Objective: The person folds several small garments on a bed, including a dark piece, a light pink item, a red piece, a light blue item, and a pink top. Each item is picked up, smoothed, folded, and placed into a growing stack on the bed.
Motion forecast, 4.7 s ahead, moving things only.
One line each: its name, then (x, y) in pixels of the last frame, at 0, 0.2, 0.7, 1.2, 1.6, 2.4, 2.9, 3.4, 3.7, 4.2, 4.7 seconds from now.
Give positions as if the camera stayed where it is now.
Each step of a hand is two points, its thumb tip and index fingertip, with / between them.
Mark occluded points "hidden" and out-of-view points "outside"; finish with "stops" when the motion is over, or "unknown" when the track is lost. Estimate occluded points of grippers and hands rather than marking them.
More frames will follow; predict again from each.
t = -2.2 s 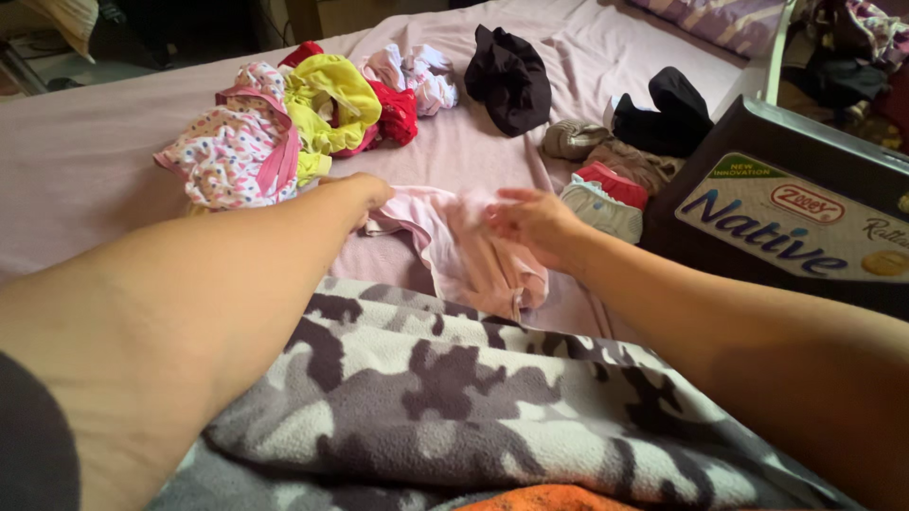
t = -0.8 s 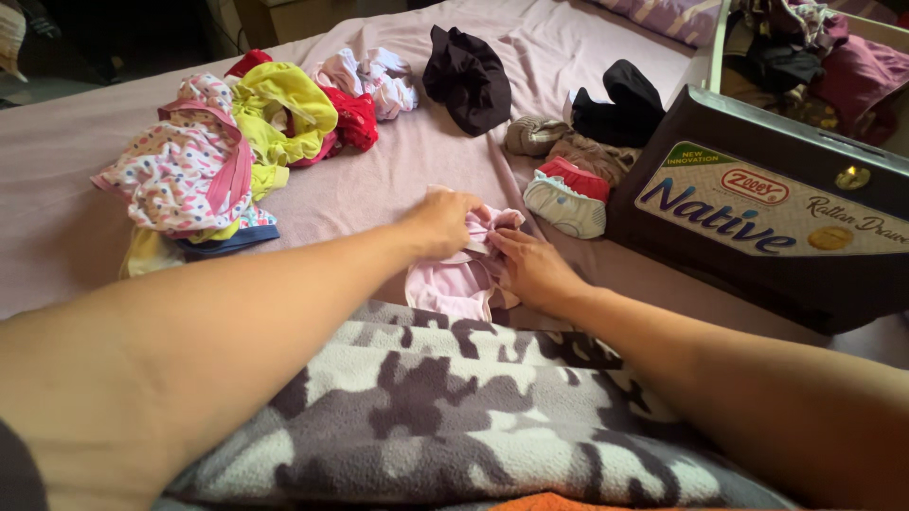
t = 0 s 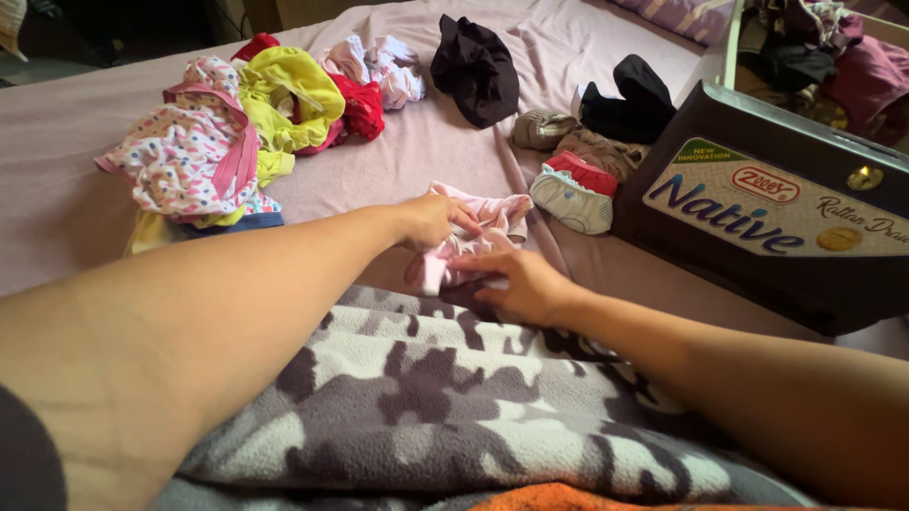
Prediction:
light pink underwear: (472, 241) (466, 237) (472, 228) (476, 234) (474, 237) (477, 245) (462, 249) (455, 240) (426, 230) (425, 233) (447, 224)
left hand: (437, 242)/(477, 234) (440, 241)/(475, 229) (463, 220)/(479, 211) (461, 247)/(456, 246) (460, 242)/(459, 241) (464, 247)/(458, 213) (459, 206)/(453, 199) (445, 181)/(410, 160) (358, 208)/(338, 194) (376, 126)/(392, 125) (437, 115)/(435, 134)
right hand: (478, 300)/(449, 265) (449, 305)/(446, 245) (481, 257)/(484, 244) (488, 245)/(490, 245) (484, 252)/(482, 228) (514, 232)/(516, 201) (478, 243)/(500, 189) (475, 213)/(470, 174) (482, 214)/(487, 185) (483, 179)/(478, 161) (455, 164)/(448, 149)

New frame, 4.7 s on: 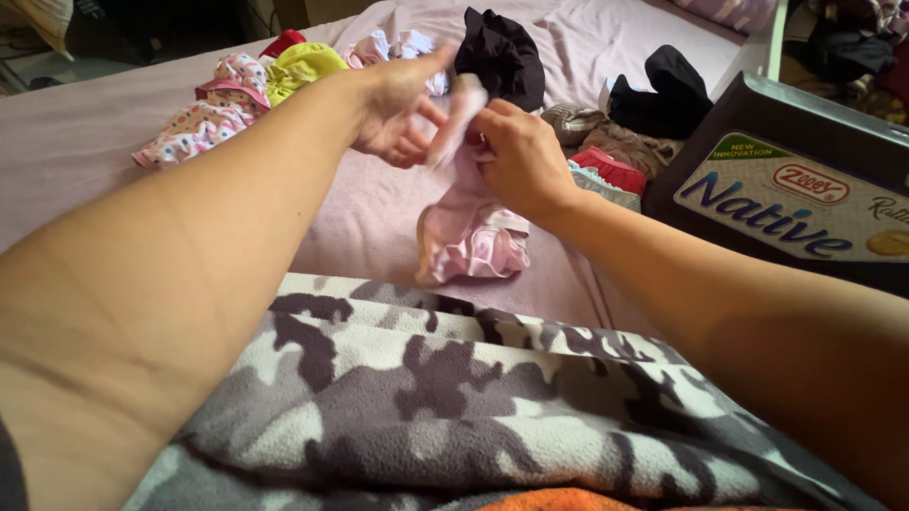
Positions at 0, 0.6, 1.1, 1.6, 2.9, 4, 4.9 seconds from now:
light pink underwear: (469, 213) (463, 152) (446, 157) (453, 66) (434, 199) (443, 198) (449, 194)
left hand: (461, 101)/(458, 120) (365, 12)/(379, 9) (286, 66)/(291, 47) unknown
right hand: (478, 151)/(472, 135) (540, 91)/(525, 102) (594, 103)/(585, 89) (655, 80)/(655, 77) (549, 236)/(521, 189) (536, 246)/(506, 201) (584, 156)/(582, 167)

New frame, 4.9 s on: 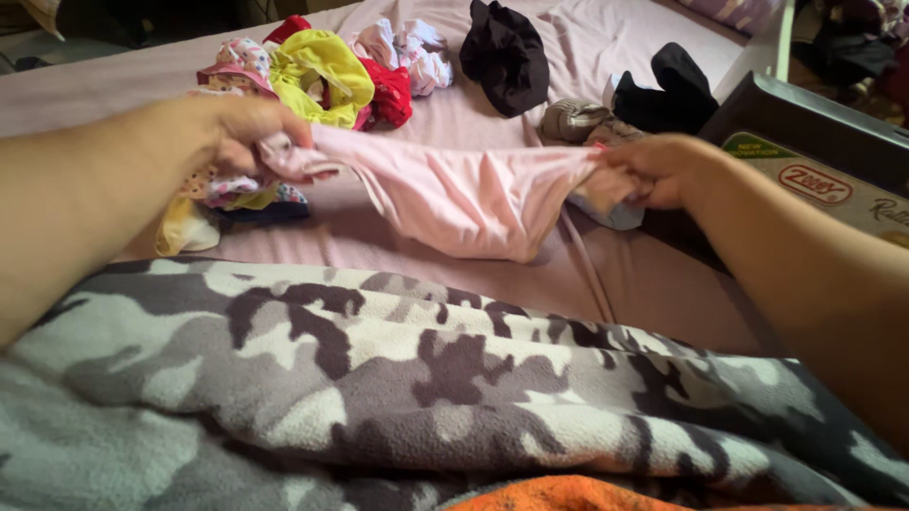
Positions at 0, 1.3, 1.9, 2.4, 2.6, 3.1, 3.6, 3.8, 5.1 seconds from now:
light pink underwear: (457, 192) (430, 218) (454, 219) (463, 232) (458, 230) (453, 224) (461, 233) stops
left hand: (309, 144)/(315, 151) (355, 158)/(370, 152) (455, 147)/(456, 154) (463, 166)/(476, 182) (465, 171)/(478, 182) (444, 179)/(441, 176) (462, 198)/(473, 189) (461, 196)/(480, 185) (466, 211)/(482, 199)
right hand: (593, 156)/(589, 166) (462, 164)/(451, 176) (514, 192)/(508, 179) (491, 189)/(500, 197) (485, 183)/(489, 181) (479, 209)/(471, 208) (508, 192)/(499, 173) (493, 210)/(483, 192) (480, 303)/(468, 272)

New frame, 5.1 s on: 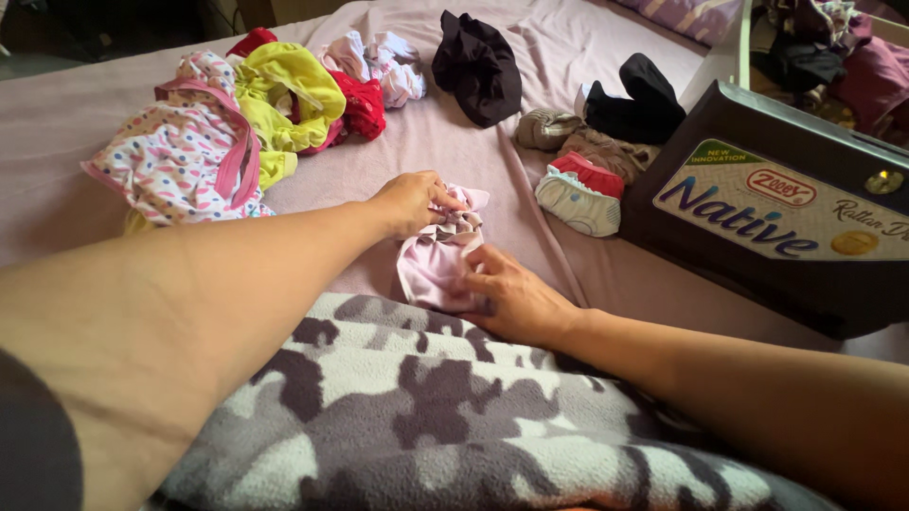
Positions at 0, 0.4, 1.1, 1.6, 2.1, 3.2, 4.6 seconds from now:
light pink underwear: (443, 248) (441, 244) (441, 234) (443, 236) (442, 232) (440, 210) (446, 194)
left hand: (443, 223)/(459, 210) (444, 221)/(460, 209) (444, 217)/(460, 203) (448, 219)/(465, 202) (445, 219)/(448, 201) (432, 211)/(454, 196) (432, 205)/(426, 181)
right hand: (461, 322)/(447, 290) (452, 280)/(457, 274) (440, 294)/(429, 271) (446, 256)/(460, 246) (447, 257)/(447, 246) (442, 225)/(443, 223) (455, 183)/(460, 188)

